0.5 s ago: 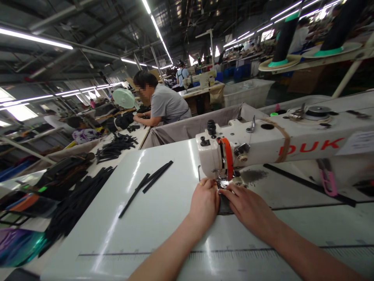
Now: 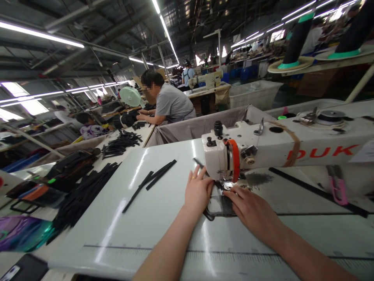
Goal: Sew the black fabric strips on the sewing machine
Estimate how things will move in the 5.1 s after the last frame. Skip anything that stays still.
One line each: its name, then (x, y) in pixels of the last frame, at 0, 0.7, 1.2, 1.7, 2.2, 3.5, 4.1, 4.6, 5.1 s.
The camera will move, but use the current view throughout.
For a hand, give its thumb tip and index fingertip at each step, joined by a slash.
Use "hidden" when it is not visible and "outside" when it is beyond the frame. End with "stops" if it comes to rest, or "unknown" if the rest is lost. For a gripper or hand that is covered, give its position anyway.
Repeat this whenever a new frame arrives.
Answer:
black fabric strip: (208, 175) (213, 224) (228, 227) (229, 226) (229, 227) (223, 193) (221, 187) (221, 187) (209, 176)
black fabric strip: (316, 191) (316, 191) (316, 191) (316, 191) (316, 191) (316, 191) (316, 191) (316, 191) (281, 179)
left hand: (210, 181)/(213, 186) (207, 198)/(209, 190) (225, 206)/(227, 196) (223, 205)/(226, 196) (223, 204)/(225, 196) (222, 197)/(224, 193) (221, 195)/(225, 200) (222, 198)/(226, 203) (215, 190)/(211, 180)
right hand: (236, 200)/(224, 193) (229, 204)/(222, 200) (228, 208)/(226, 199) (228, 207)/(226, 201) (227, 208)/(226, 202) (232, 208)/(226, 206) (230, 201)/(224, 195) (229, 201)/(222, 197) (289, 182)/(290, 194)

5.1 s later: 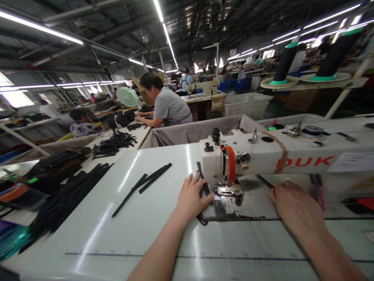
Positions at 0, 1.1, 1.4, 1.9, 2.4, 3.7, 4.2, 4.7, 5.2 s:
black fabric strip: (204, 181) (160, 184) stops
black fabric strip: (270, 186) (228, 230) (221, 221) (221, 221) (220, 217) (217, 192) stops
left hand: (209, 195)/(206, 185) (210, 194)/(212, 189) (213, 199)/(217, 201) (213, 195)/(217, 198) (214, 194)/(217, 199) (215, 197)/(220, 200) (215, 199)/(219, 195) stops
right hand: (278, 189)/(278, 200) (232, 223)/(214, 217) (232, 219)/(215, 210) (232, 216)/(215, 205) (230, 213)/(215, 204) (227, 206)/(217, 198) stops

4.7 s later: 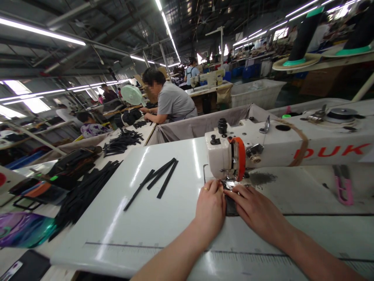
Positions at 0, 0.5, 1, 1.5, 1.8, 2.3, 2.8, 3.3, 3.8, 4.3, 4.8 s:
black fabric strip: (224, 186) (225, 186) (220, 184) (234, 228) (236, 227) (236, 226) (230, 208) (226, 194) (224, 187) stops
left hand: (223, 193)/(227, 189) (224, 193)/(228, 191) (215, 180)/(216, 182) (224, 201)/(227, 199) (226, 201)/(229, 197) (224, 199)/(228, 197) (224, 197)/(228, 196) (225, 199)/(228, 198) (224, 197)/(226, 203) stops
right hand: (238, 201)/(226, 193) (237, 201)/(227, 193) (237, 201)/(226, 193) (234, 205)/(225, 199) (235, 205)/(225, 198) (235, 205)/(224, 198) (239, 208)/(228, 208) (236, 206)/(226, 205) (235, 202)/(226, 194) stops

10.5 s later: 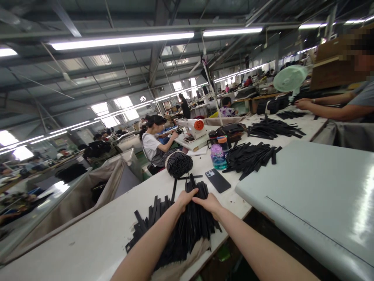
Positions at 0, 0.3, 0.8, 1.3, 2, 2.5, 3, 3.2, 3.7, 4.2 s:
bundle of black fabric strips: (196, 209) (199, 205) (192, 183) (196, 189) (199, 196) (217, 173) hidden hidden hidden hidden
left hand: (197, 188)/(194, 192) (203, 189)/(199, 186) (195, 176)/(186, 165) (202, 192)/(186, 174) (205, 207)/(199, 188) (230, 187)/(218, 171) unknown
right hand: (197, 195)/(198, 193) (196, 194)/(198, 188) (189, 187)/(194, 165) (194, 205)/(199, 174) (196, 215)/(200, 183) (216, 194)/(223, 162) unknown

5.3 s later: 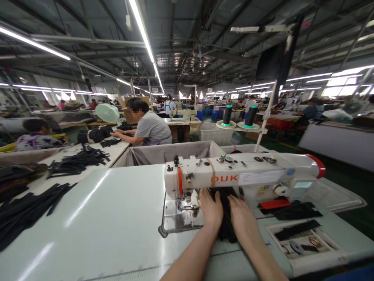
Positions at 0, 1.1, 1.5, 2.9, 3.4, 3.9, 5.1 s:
pink thread snips: hidden hidden (285, 218) (257, 203) (247, 200) stops
black fabric strip: hidden (269, 205) (298, 220) (269, 217) (281, 207) (186, 255) (179, 230)
left hand: (216, 193)/(210, 185) (243, 192)/(238, 187) (254, 194)/(240, 182) (253, 198)/(240, 183) (248, 259)/(241, 233) (177, 228)/(173, 246) (177, 212)/(181, 213)
right hand: (234, 206)/(224, 197) (277, 215)/(277, 212) (288, 219)/(289, 221) (264, 211)/(266, 208) (257, 204)/(269, 207) (194, 266)/(178, 255) (185, 223)/(176, 218)

